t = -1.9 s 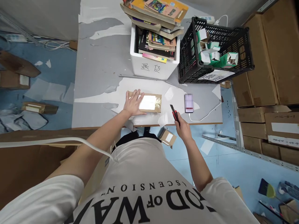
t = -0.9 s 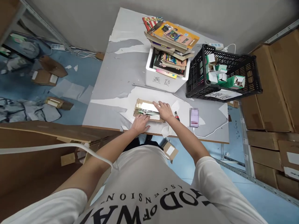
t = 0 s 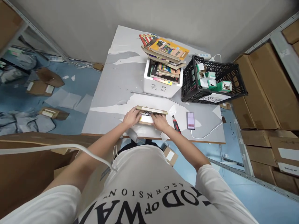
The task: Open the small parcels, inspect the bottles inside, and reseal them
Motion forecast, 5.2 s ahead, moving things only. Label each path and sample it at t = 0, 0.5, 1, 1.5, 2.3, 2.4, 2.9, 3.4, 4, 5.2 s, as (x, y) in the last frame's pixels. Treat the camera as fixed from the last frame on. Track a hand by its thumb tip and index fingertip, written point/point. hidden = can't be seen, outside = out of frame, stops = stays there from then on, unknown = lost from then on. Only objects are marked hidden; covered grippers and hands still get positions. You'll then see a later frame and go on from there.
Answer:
crumpled packing paper: (146, 114) (146, 114) (146, 114) (146, 114) (146, 114) (146, 114) (153, 120) (152, 116) (116, 112) (108, 111)
left hand: (141, 115)/(141, 110) (146, 117)/(142, 110) (138, 115)/(143, 112) (144, 121)/(142, 117) (136, 117)/(138, 119) (142, 117)/(142, 120) (149, 117)/(151, 117) (150, 116)/(152, 114) (120, 112)/(122, 109) (143, 126)/(143, 106)
right hand: (152, 123)/(152, 115) (155, 127)/(153, 128) (158, 123)/(156, 123) (166, 120)/(165, 120) (164, 123)/(164, 124) (160, 123)/(162, 122) (155, 124)/(158, 120) (156, 119)/(155, 113) (124, 121)/(123, 108) (145, 122)/(139, 115)

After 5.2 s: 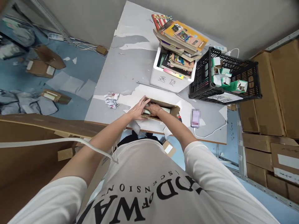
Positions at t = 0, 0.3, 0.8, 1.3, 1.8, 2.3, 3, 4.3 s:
small brown cardboard parcel: (161, 111) (162, 110) (161, 97) stops
green and white product box: (161, 111) (161, 109) (182, 101) (159, 119) (160, 120) (162, 120) (160, 121) (158, 119)
left hand: (148, 120)/(150, 99) (146, 117)/(150, 99) (147, 106)/(149, 85) (148, 109)/(147, 94) (159, 121)/(161, 115) (161, 120)/(161, 113) (159, 123)/(159, 116) (159, 125)/(160, 109)
right hand: (150, 115)/(144, 107) (152, 115)/(146, 108) (179, 113)/(186, 106) (158, 125)/(161, 120) (165, 121)/(161, 115) (166, 121)/(163, 113) (165, 125)/(162, 126) (164, 124)/(167, 110)

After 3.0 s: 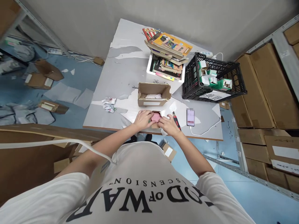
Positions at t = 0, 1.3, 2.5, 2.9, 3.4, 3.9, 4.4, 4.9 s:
pink bottle: (156, 117) (158, 117) (158, 104) (164, 113) (170, 114) (168, 111) stops
left hand: (155, 122)/(154, 115) (155, 125)/(154, 109) (163, 123)/(156, 108) (165, 129)/(158, 113) (164, 133)/(163, 120) (160, 124)/(158, 118) (163, 126)/(160, 117) (156, 118)/(161, 117)
right hand: (160, 123)/(158, 125) (158, 122)/(161, 109) (167, 115)/(160, 116) (176, 101)/(176, 93) (182, 96)/(177, 92) (186, 97)/(178, 91) (181, 97)/(180, 91) (188, 99)/(186, 91)

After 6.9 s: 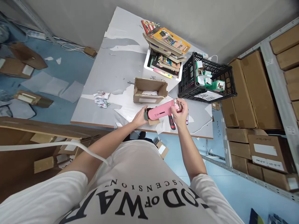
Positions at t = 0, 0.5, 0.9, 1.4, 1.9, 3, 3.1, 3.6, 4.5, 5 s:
green and white product box: (149, 116) (150, 117) (150, 117) (152, 116) (151, 116) (152, 114) (158, 111) (251, 84) (228, 88) (228, 88)
pink bottle: (163, 110) (154, 115) (152, 115) (154, 114) hidden hidden hidden hidden hidden hidden
left hand: (152, 121)/(147, 105) (150, 122)/(150, 108) (149, 122)/(148, 110) (148, 122)/(150, 113) (147, 121)/(150, 109) (150, 122)/(149, 105) (149, 120)/(148, 103) (142, 118)/(138, 113) (139, 101)/(130, 93) (137, 100)/(134, 93)
right hand: (171, 107)/(177, 101) (150, 119)/(154, 114) (150, 117)/(153, 112) (158, 120)/(157, 112) (153, 124)/(155, 109) (151, 119)/(149, 111) (159, 116)/(157, 107) (252, 84)/(267, 82) (207, 92)/(216, 87) (163, 103)/(163, 99)

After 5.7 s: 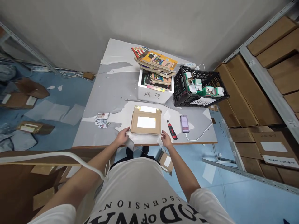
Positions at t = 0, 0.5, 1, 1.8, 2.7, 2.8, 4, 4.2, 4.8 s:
red and black utility knife: (172, 130) (172, 130) (172, 130) (172, 130) (146, 118) (146, 118) (148, 118) (150, 118) (169, 122)
left hand: (130, 134)/(131, 127) (135, 128)/(130, 122) (139, 118)/(135, 115) (146, 126)/(146, 122) (143, 128)/(147, 124) (143, 128)/(147, 124) (142, 128)/(147, 125) (142, 128)/(147, 124) (144, 129)/(149, 126)
right hand: (160, 135)/(161, 130) (162, 128)/(162, 128) (162, 117)/(161, 120) (163, 118)/(162, 121) (150, 122)/(141, 119) (150, 122)/(141, 118) (153, 121)/(143, 119) (156, 120)/(147, 119) (175, 123)/(165, 122)

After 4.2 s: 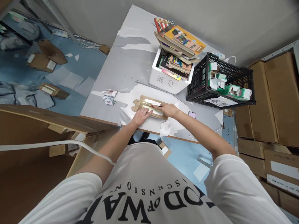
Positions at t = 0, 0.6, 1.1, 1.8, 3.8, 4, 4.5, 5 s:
small brown cardboard parcel: (153, 108) (156, 110) (156, 107) (156, 108) (161, 132) (181, 163) (177, 162) (164, 144)
red and black utility knife: (157, 106) (176, 115) (200, 119) (177, 120) (178, 124) stops
crumpled packing paper: (109, 97) (109, 97) (109, 97) (109, 97) (147, 116) (157, 127) (174, 147) hidden
clear plastic scrap: (165, 129) (165, 129) (165, 129) (165, 129) (175, 149) (195, 190) (181, 177) hidden
right hand: (163, 110)/(153, 106) (182, 118)/(172, 114) (204, 128)/(196, 119) (177, 126)/(179, 121) (175, 144)/(174, 143) (195, 182)/(193, 180) (189, 176)/(183, 172) (182, 151)/(182, 149)

